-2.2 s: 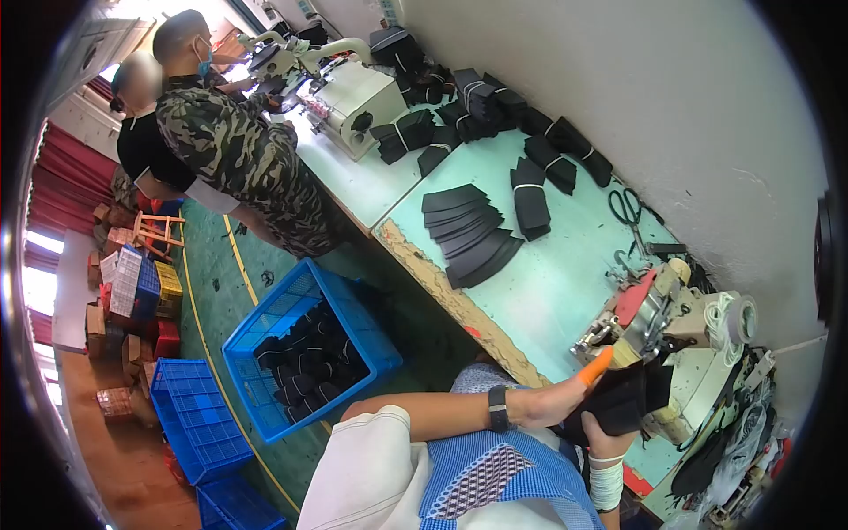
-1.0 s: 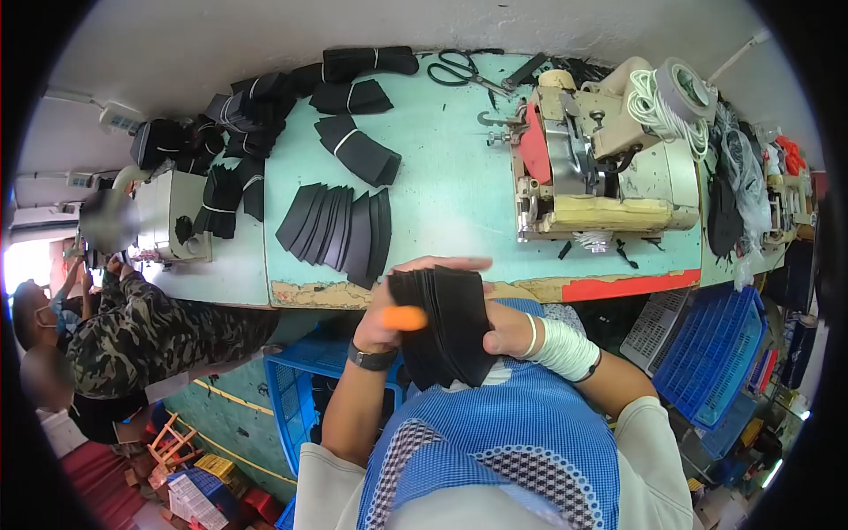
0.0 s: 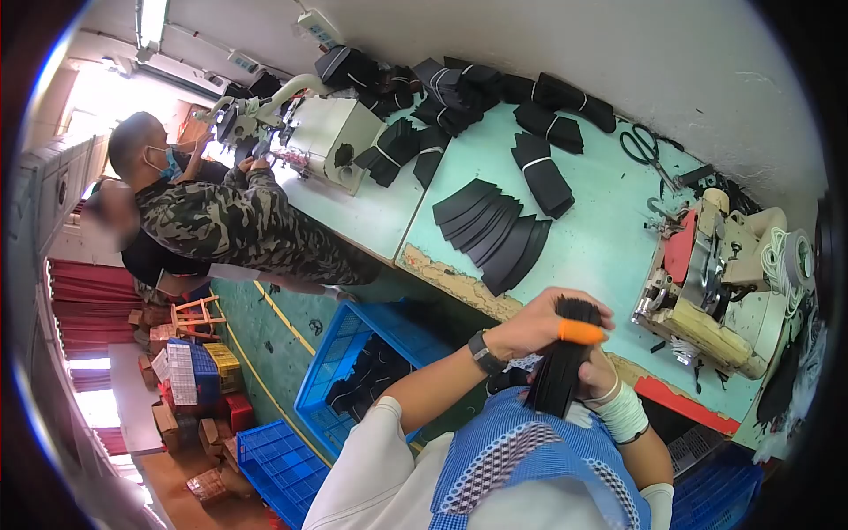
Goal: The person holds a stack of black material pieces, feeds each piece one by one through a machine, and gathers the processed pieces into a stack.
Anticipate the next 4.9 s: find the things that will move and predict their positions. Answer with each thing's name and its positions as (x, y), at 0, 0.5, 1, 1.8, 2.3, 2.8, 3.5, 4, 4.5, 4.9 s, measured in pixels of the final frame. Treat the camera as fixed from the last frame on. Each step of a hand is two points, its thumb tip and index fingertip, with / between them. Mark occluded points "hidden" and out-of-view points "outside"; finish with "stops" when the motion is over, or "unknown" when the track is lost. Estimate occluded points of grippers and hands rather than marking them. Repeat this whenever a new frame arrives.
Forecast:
stack of black material pieces: (562, 358) (656, 355) (689, 342) (687, 367) (685, 347) (690, 347) (697, 349) (699, 353) (699, 353) (685, 368)
left hand: (593, 329)/(611, 309) (650, 339)/(654, 335) (694, 303)/(689, 314) (694, 327)/(689, 327) (686, 298)/(682, 308) (687, 303)/(683, 310) (692, 299)/(692, 295) (699, 298)/(694, 295) (688, 302)/(686, 296) (692, 330)/(683, 334)
right hand: (587, 366)/(546, 332) (670, 379)/(673, 357) (712, 351)/(697, 345) (700, 384)/(689, 365) (708, 353)/(694, 349) (714, 357)/(706, 347) (724, 358)/(715, 349) (728, 354)/(718, 345) (732, 356)/(723, 343) (747, 356)/(768, 334)

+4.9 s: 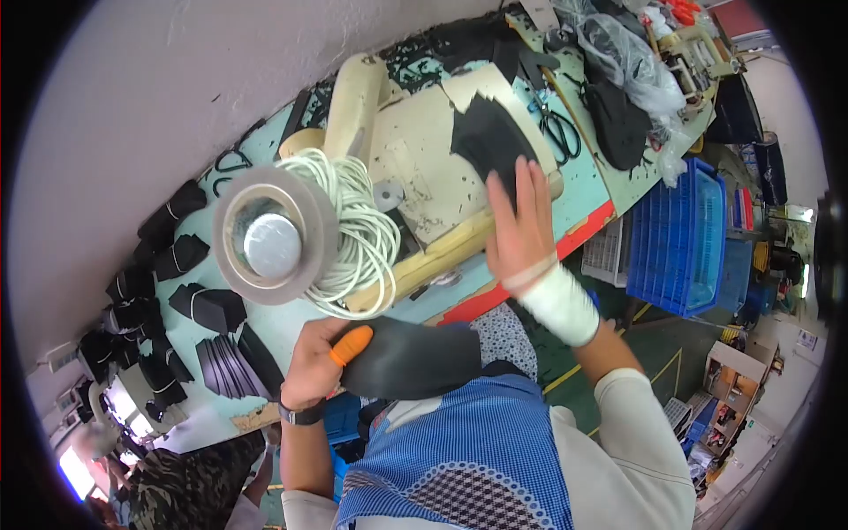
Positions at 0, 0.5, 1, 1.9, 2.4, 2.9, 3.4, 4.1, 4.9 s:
stack of black material pieces: (408, 358) (404, 352) (406, 319) (411, 316) (404, 319) (405, 318) (409, 354) (396, 344) (400, 320)
pile of curved black pieces: (493, 146) (500, 160) (500, 160) (500, 160) (500, 160) (500, 160) (491, 145) (503, 161) (503, 161)
left hand: (367, 332)/(375, 330) (369, 346)/(377, 322) (351, 295)/(370, 286) (348, 297)/(366, 298) (341, 297)/(361, 297) (353, 299)/(362, 281) (373, 336)/(383, 327) (351, 343)/(363, 343) (359, 311)/(371, 318)
right hand: (503, 219)/(503, 173) (442, 368)/(426, 349) (441, 306)/(431, 293) (450, 296)/(443, 287) (442, 295)/(435, 284) (443, 292)/(437, 284) (513, 204)/(510, 160) (438, 344)/(428, 327) (445, 321)/(435, 301)

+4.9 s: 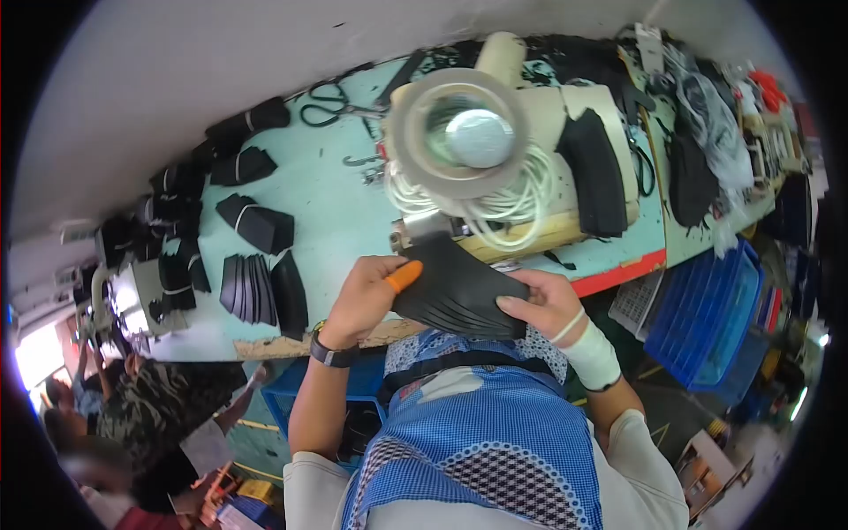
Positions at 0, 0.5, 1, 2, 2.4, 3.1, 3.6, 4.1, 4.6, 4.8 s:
stack of black material pieces: (458, 289) (463, 283) (463, 283) (477, 285) (497, 277) (528, 270) (596, 141) (605, 214) (444, 378) (446, 376)
left hand: (422, 268)/(428, 279) (406, 242)/(423, 258) (412, 244)/(427, 255) (412, 257)/(427, 252) (413, 245)/(422, 236) (552, 325)/(552, 260) (499, 359)/(503, 314) (503, 381)/(515, 310) (429, 393)/(434, 350) (424, 395)/(427, 365)
right hand: (502, 303)/(495, 282) (515, 288)/(506, 267) (512, 286)/(504, 267) (519, 280)/(511, 259) (519, 277)/(513, 255) (556, 332)/(568, 288) (588, 206)/(598, 169) (628, 258)/(637, 201) (460, 355)/(456, 335) (459, 350)/(444, 331)

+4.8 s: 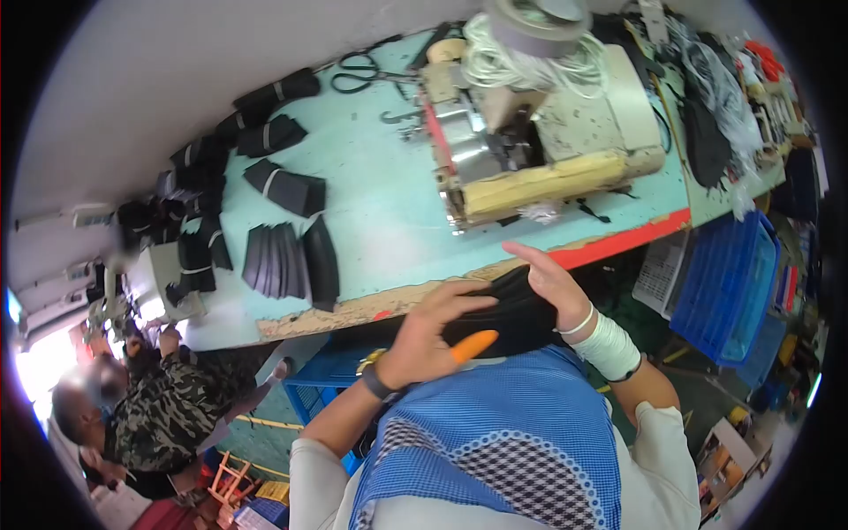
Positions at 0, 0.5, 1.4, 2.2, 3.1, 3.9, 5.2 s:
stack of black material pieces: (510, 315) (490, 327) (449, 259) (443, 252) (457, 259) (444, 253) (477, 199)
left hand: (490, 336)/(494, 300) (467, 343)/(473, 306) (432, 252)/(435, 243) (420, 200)/(429, 173) (448, 233)/(436, 228) (402, 196)/(410, 169) (441, 201)/(442, 199)
right hand: (528, 278)/(507, 263) (497, 283)/(484, 281) (530, 221)/(539, 219) (552, 166)/(556, 131) (545, 170)/(554, 169) (601, 135)/(608, 122) (600, 195)/(603, 185)

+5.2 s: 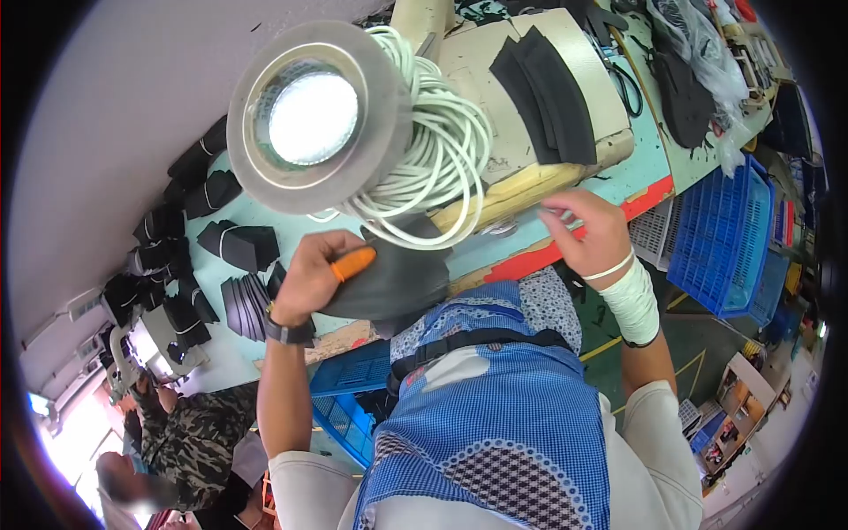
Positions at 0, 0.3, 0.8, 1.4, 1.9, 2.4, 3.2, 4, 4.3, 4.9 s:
stack of black material pieces: (388, 276) (373, 277) (449, 260) stops
pile of curved black pieces: (547, 98) (547, 98) (544, 84) (552, 84) (552, 84) (552, 84) (552, 84) (556, 70) (562, 90) (562, 90)
left hand: (368, 258)/(372, 251) (341, 239)/(347, 218) (344, 251)/(352, 229) (353, 240)/(360, 229) (316, 238)/(316, 230) (334, 237)/(327, 236) (336, 206)/(334, 216) (400, 301)/(397, 293) (415, 308)/(416, 283) (397, 245)/(395, 237)
right hand: (550, 216)/(553, 202) (494, 193)/(495, 174) (548, 139)/(550, 122) (528, 154)/(532, 134) (628, 104)/(633, 93) (642, 114)/(642, 106) (570, 140)/(582, 119) (538, 124)/(552, 105) (560, 184)/(570, 167) (506, 222)/(507, 209)

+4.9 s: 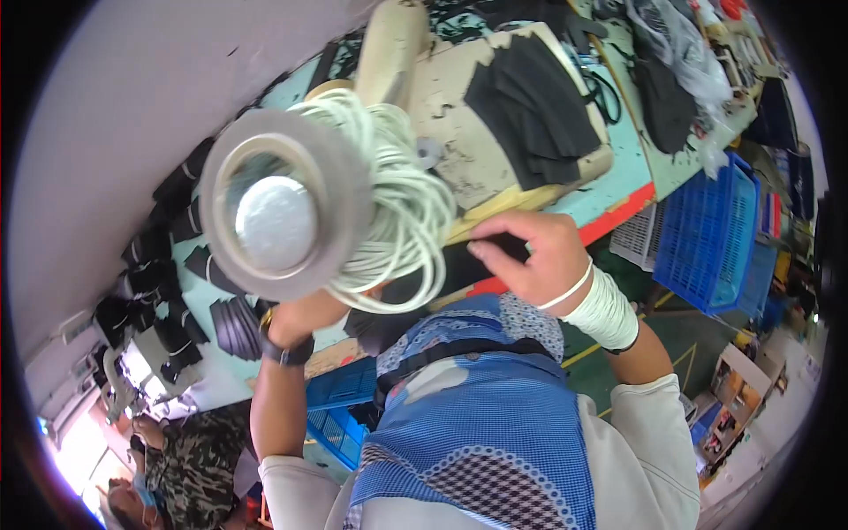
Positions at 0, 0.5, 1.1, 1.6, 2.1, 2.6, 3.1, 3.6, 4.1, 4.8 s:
stack of black material pieces: (382, 326) (382, 326) (408, 313) (380, 327) (380, 327) (380, 327) (380, 327) (380, 327) (395, 326) (387, 347)
left hand: (377, 271)/(375, 262) (357, 264)/(365, 268) (383, 328)/(377, 318) (320, 262)/(325, 236) (311, 234)/(308, 224) (308, 208)/(307, 194) (327, 192)/(308, 189) (347, 246)/(321, 217) (387, 349)/(387, 333) (351, 349)/(359, 330)
right hand: (480, 250)/(481, 237) (461, 218)/(462, 200) (490, 278)/(504, 261) (462, 228)/(466, 201) (552, 172)/(556, 152) (485, 278)/(491, 271) (457, 243)/(471, 244) (474, 243)/(493, 239) (463, 244)/(480, 230) (499, 256)/(506, 238)

